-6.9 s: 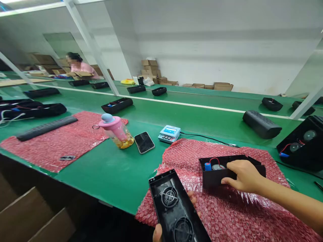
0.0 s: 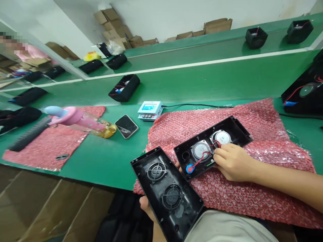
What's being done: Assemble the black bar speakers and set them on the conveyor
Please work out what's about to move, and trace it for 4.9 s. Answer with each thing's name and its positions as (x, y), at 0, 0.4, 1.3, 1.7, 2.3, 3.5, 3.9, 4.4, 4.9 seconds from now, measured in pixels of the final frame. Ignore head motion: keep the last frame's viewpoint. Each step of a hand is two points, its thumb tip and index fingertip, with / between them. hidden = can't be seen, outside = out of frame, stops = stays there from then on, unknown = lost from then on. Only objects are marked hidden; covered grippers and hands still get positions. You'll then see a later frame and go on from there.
black speaker cover shell: hidden hidden (226, 132) (237, 104) (209, 149) (205, 150) (199, 153) (200, 137) (204, 130)
black speaker body with drivers: (212, 147) (214, 148) (214, 149) (214, 150) (211, 164) (207, 166) (202, 166) (204, 147) (205, 139)
right hand: (215, 161)/(218, 164) (224, 160)/(223, 156) (246, 143)/(250, 109) (252, 129)/(264, 85) (236, 152)/(213, 127) (218, 132)/(202, 104) (215, 155)/(205, 136) (224, 138)/(214, 139) (221, 138)/(212, 138)

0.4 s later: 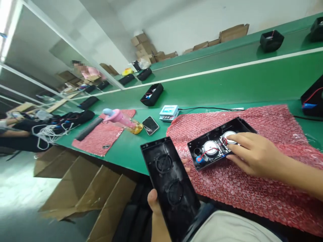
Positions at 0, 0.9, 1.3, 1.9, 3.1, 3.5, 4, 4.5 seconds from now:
black speaker cover shell: hidden (231, 128) (243, 105) (217, 146) (213, 146) (208, 148) (210, 135) (213, 129)
black speaker body with drivers: (221, 143) (222, 146) (222, 147) (219, 159) (215, 159) (210, 160) (213, 144) (214, 137)
right hand: (229, 154)/(229, 151) (252, 140)/(253, 109) (257, 127)/(268, 88) (244, 151)/(221, 126) (223, 128)/(210, 105) (222, 150)/(214, 134) (232, 137)/(222, 137) (229, 137)/(220, 136)

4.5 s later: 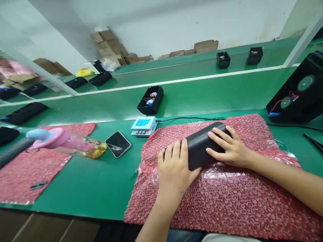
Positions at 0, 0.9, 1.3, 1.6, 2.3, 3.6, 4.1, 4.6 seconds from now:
black speaker cover shell: (199, 145) (199, 146) (206, 150) (205, 150) (199, 151) (200, 154) hidden hidden
black speaker body with drivers: (201, 155) (200, 156) (207, 160) (207, 160) (200, 160) (200, 163) hidden hidden
black speaker body with drivers: (150, 100) (150, 100) (150, 100) (150, 100) (150, 100) (150, 100) (181, 101) (197, 97)
left hand: (199, 163)/(186, 141) (197, 163)/(185, 142) (193, 166)/(185, 141) (195, 167)/(186, 141) (193, 169)/(191, 161) (187, 166)/(190, 164) unknown
right hand: (216, 152)/(208, 153) (212, 155)/(202, 152) (223, 159)/(216, 132) (223, 158)/(216, 133) (222, 158)/(214, 132) (200, 109)/(199, 104) (185, 101)/(185, 97) (188, 96)/(192, 95)

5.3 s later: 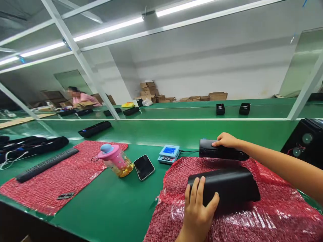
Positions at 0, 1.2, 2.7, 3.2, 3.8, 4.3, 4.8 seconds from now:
black speaker cover shell: (224, 188) (225, 190) (224, 189) (227, 195) (196, 140) (180, 112) (199, 125)
black speaker body with drivers: (225, 198) (226, 200) (225, 199) (229, 208) (195, 144) (180, 114) (199, 128)
black speaker body with drivers: (224, 150) (218, 158) (217, 158) (220, 159) (223, 156) (221, 155) (224, 150)
left hand: (213, 200)/(217, 195) (211, 205)/(217, 199) (212, 204)/(217, 197) (214, 208)/(218, 190) unknown
right hand: (213, 144)/(218, 145) (207, 154)/(209, 154) (207, 155)/(208, 154) (207, 156)/(208, 154) (206, 155)/(207, 153) stops

